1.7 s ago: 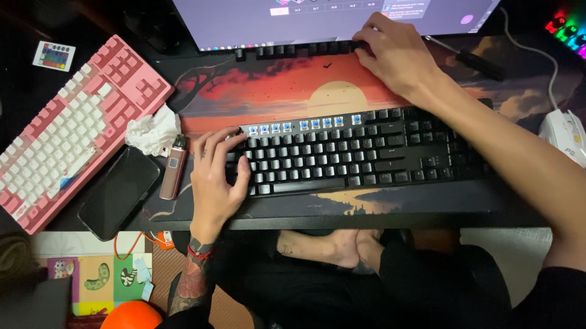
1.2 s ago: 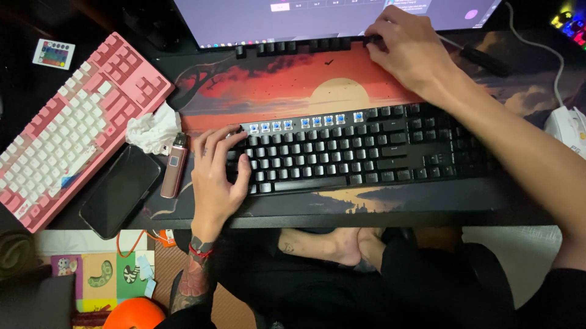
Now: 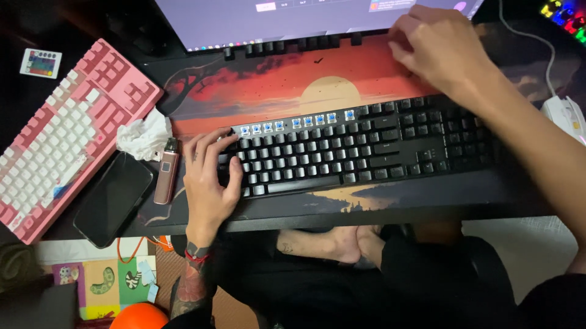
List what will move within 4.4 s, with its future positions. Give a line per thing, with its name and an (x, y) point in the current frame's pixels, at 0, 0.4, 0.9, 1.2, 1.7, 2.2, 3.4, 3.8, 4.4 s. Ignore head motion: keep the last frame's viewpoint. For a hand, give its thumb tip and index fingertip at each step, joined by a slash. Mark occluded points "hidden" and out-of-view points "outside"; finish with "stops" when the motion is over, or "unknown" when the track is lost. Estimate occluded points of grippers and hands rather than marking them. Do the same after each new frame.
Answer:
black keycap: (363, 111) (363, 111) (363, 111) (359, 111) (364, 96) (378, 37) (365, 38) stops
black-handled screwdriver: (459, 44) (458, 43) (486, 47) (508, 50) stops
left hand: (237, 161)/(235, 137) (238, 161)/(237, 138) (238, 163)/(237, 139) (248, 170)/(236, 139) (246, 166)/(236, 138) stops
right hand: (399, 44)/(402, 32) (473, 51)/(478, 30) (439, 66)/(441, 54) (366, 124)/(364, 107) (368, 109)/(363, 93) (377, 46)/(382, 31) (393, 76)/(389, 64) (352, 56)/(348, 47) (350, 54)/(349, 44)

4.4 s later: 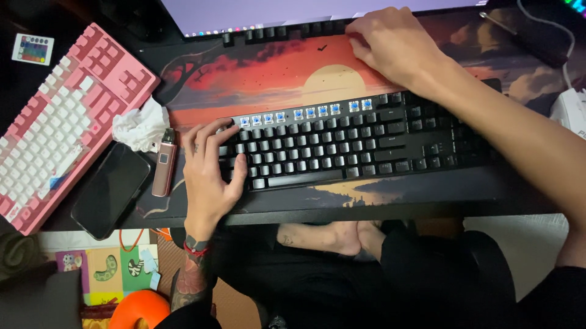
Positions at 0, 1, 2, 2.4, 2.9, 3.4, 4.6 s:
black keycap: (381, 100) (381, 100) (388, 23) (386, 23) stops
black keycap: (395, 98) (395, 98) (395, 98) (395, 98) (395, 98) (392, 90) (398, 22)
right hand: (355, 42)/(354, 31) (386, 117)/(392, 96) (392, 33)/(390, 10) (390, 34)/(389, 11) (397, 104)/(400, 90) (395, 107)/(394, 91) (403, 30)/(400, 8)

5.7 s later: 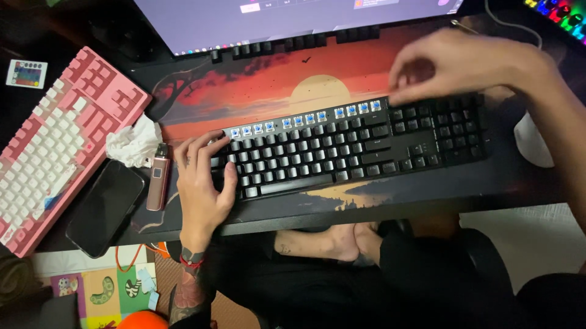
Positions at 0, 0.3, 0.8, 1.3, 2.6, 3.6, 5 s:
black keycap: (392, 102) (392, 102) (393, 81) (399, 42) (394, 30) stops
black keycap: (406, 98) (406, 98) (406, 98) (406, 98) (403, 100) (407, 27) (406, 28)
right hand: (399, 107)/(404, 89) (396, 117)/(396, 102) (401, 91)/(400, 76) (408, 41)/(406, 33) (412, 112)/(409, 93) (411, 32)/(412, 23) (423, 114)/(422, 94)

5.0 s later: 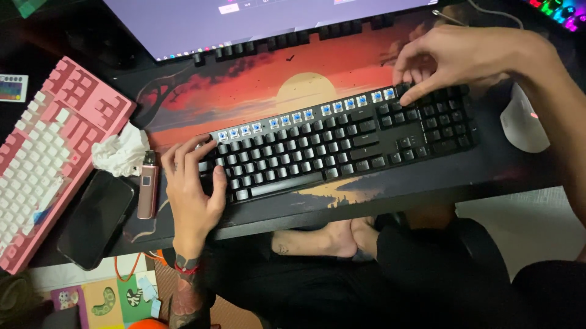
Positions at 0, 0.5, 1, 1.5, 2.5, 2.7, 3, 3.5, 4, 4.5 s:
black keycap: (402, 90) (407, 52) (403, 16) (402, 17) stops
black keycap: (382, 110) (382, 110) (382, 110) (382, 110) (382, 110) (382, 110) (382, 110) (382, 110) (385, 112) (392, 43)
black-handled screwdriver: (470, 27) hidden hidden hidden (475, 28) (480, 27) (482, 28) (487, 33) stops
right hand: (410, 107)/(409, 86) (407, 69)/(411, 48) (410, 23)/(405, 9) (408, 25)/(404, 10) (473, 30)/(473, 17) (483, 29)/(493, 18) (423, 74)/(423, 51) (397, 125)/(396, 102) (393, 125)/(394, 108) (395, 54)/(393, 36)

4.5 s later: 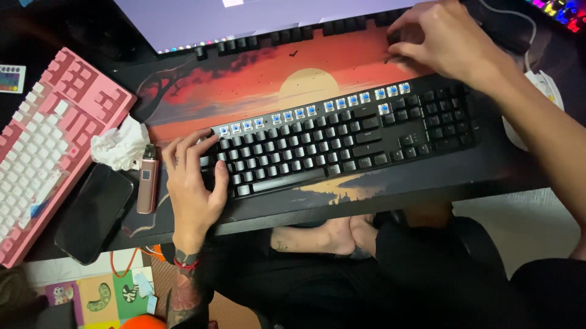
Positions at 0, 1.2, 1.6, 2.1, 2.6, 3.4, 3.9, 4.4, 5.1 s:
black keycap: (394, 37) (390, 105) (389, 105) (387, 43) (384, 37) stops
black keycap: (398, 104) (398, 104) (398, 104) (398, 104) (398, 104) (398, 104) (400, 107) (401, 102) (396, 37)
right hand: (397, 49)/(396, 30) (399, 114)/(394, 98) (403, 111)/(397, 98) (396, 49)/(390, 33) (391, 42)/(388, 29) (391, 44)/(389, 25) (410, 121)/(401, 107) (406, 122)/(414, 100) (404, 48)/(400, 29)

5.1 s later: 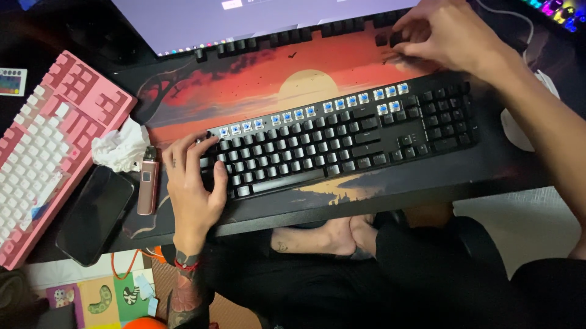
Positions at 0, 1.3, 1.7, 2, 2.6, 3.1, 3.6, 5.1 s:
black keycap: (410, 101) (410, 101) (410, 101) (413, 102) (406, 34) stops
right hand: (403, 49)/(400, 31) (403, 45)/(401, 29) (423, 109)/(418, 97) (423, 112)/(425, 102) (414, 45)/(410, 24) (414, 42)/(410, 22) (410, 41)/(407, 24) (415, 38)/(412, 21)

